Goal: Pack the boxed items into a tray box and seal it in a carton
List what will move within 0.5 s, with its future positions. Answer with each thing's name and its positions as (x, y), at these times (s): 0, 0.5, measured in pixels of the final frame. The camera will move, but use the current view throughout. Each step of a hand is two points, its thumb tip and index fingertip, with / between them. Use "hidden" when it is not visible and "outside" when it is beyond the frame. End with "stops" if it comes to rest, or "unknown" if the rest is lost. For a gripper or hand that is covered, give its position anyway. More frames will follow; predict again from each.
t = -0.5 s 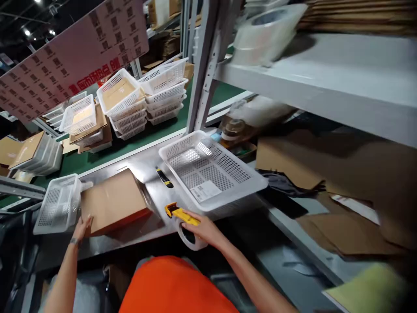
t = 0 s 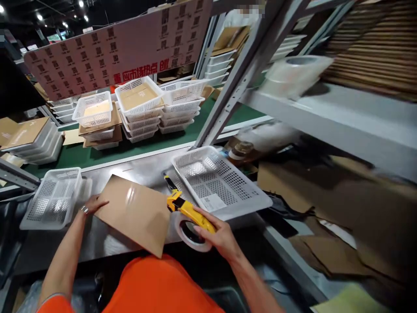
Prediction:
brown cardboard carton: (135, 213) (132, 202)
yellow tape dispenser with clear tape roll: (192, 222) (154, 227)
left hand: (110, 201)/(106, 200) (137, 206)/(133, 218)
right hand: (189, 224)/(187, 209) (156, 240)/(152, 220)

